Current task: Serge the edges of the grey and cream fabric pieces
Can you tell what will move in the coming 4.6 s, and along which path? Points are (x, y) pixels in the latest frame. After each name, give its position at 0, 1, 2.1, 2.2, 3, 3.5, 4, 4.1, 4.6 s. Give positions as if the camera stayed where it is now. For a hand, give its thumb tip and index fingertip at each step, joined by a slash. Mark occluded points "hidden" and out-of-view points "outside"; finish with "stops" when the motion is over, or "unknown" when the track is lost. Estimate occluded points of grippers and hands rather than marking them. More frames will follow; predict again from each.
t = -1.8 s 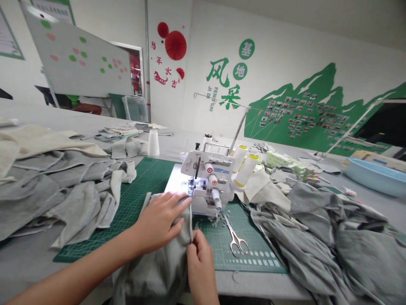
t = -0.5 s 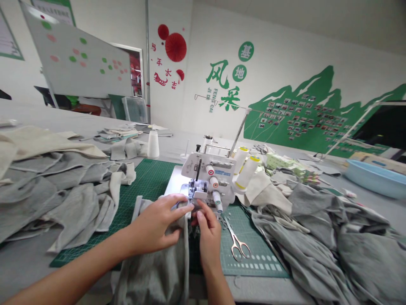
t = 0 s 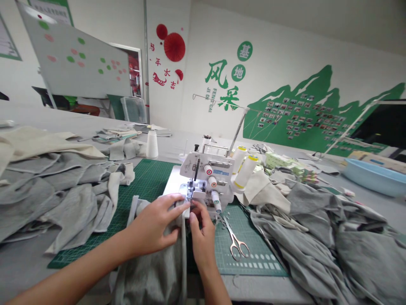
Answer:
grey fabric piece: (154, 267) (153, 266) (150, 259) (149, 259) (153, 249) (153, 269) (155, 272) (155, 271) (154, 268)
left hand: (173, 227)/(192, 206) (175, 226)/(194, 204) (170, 226)/(191, 207) (170, 228)/(190, 209) (186, 147)/(196, 148) (177, 208)/(185, 204) (179, 226)/(193, 212) stops
right hand: (194, 214)/(192, 204) (188, 230)/(187, 229) (186, 212)/(186, 202) (184, 211)/(185, 202) (184, 211)/(184, 203) (176, 220)/(185, 202) (190, 252)/(190, 241) (186, 248)/(188, 242) (183, 252)/(182, 247)

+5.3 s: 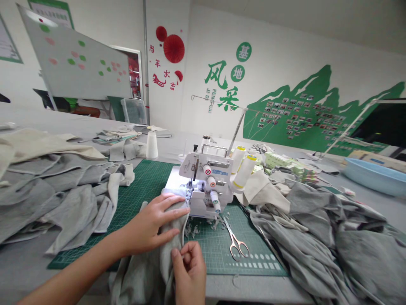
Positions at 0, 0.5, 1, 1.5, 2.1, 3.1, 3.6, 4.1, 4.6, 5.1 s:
grey fabric piece: (151, 264) (150, 260) (148, 257) (147, 259) (149, 258) (147, 250) (138, 246) (137, 247) (138, 247) (141, 245)
right hand: (174, 248)/(179, 258) (175, 255)/(174, 259) (168, 252)/(165, 252) (171, 252)/(167, 251) (172, 250)/(169, 249) (178, 257)/(180, 258) (165, 270)/(163, 272) (173, 265)/(172, 270) (178, 263)/(170, 274) (174, 264)/(173, 268)

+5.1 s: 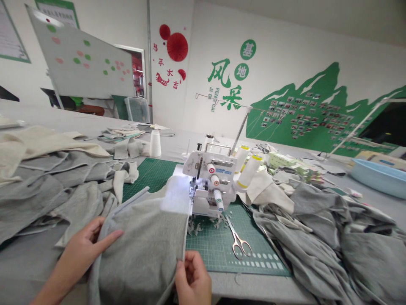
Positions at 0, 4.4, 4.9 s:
grey fabric piece: (146, 241) (146, 229) (146, 225)
left hand: (121, 229)/(114, 228) (115, 226)/(116, 216) (112, 225)/(114, 229)
right hand: (178, 260)/(177, 263) (180, 268)/(178, 270) (179, 266)/(176, 268)

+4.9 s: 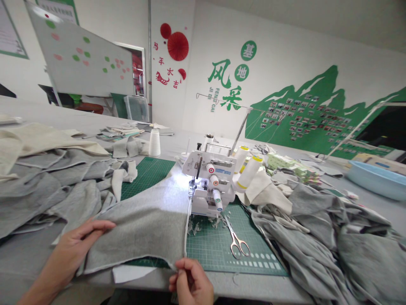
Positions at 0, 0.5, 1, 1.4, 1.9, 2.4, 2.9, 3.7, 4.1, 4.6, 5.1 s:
grey fabric piece: (145, 225) (147, 220) (153, 213) (154, 210) (155, 207) (156, 202) (159, 198) (161, 194) (165, 189) (167, 185) (168, 184)
left hand: (110, 225)/(111, 229) (110, 224)/(113, 212) (108, 218)/(102, 205) (180, 238)/(193, 217) (179, 230)/(190, 212) (180, 225)/(191, 208) (176, 229)/(187, 217) (172, 223)/(185, 213) (174, 220)/(187, 212) (174, 219)/(188, 209) (175, 220)/(191, 207)
right hand: (177, 266)/(174, 267) (176, 260)/(175, 258) (177, 257)/(177, 248) (171, 252)/(168, 247) (173, 251)/(170, 243) (178, 247)/(173, 236) (178, 242)/(176, 228) (186, 233)/(183, 212) (189, 231)/(186, 212) (185, 236)/(183, 229) (129, 247)/(138, 212)

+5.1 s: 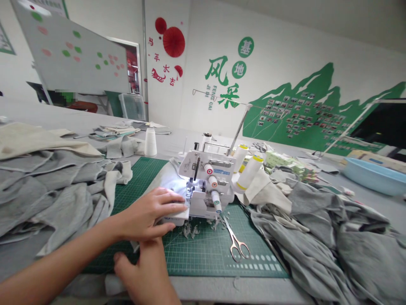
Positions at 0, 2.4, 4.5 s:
grey fabric piece: (164, 186) (163, 223) (164, 204)
left hand: (172, 225)/(188, 211) (185, 236)/(190, 209) (181, 243)/(188, 215)

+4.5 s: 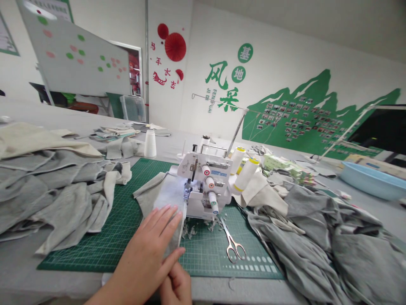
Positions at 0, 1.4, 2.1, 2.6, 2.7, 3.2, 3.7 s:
grey fabric piece: (162, 203) (163, 197) (163, 193) (164, 190) (164, 190) (164, 189) (164, 186)
left hand: (178, 243)/(185, 215) (168, 237)/(182, 216) (167, 223)/(181, 211) (170, 218)/(183, 207) (170, 218)/(183, 207) (162, 219)/(179, 217) (163, 216)/(175, 211)
right hand: (159, 265)/(148, 272) (166, 254)/(163, 246) (162, 262)/(160, 247) (159, 267)/(154, 258) (160, 267)/(155, 258) (161, 265)/(155, 258) (179, 235)/(175, 208)

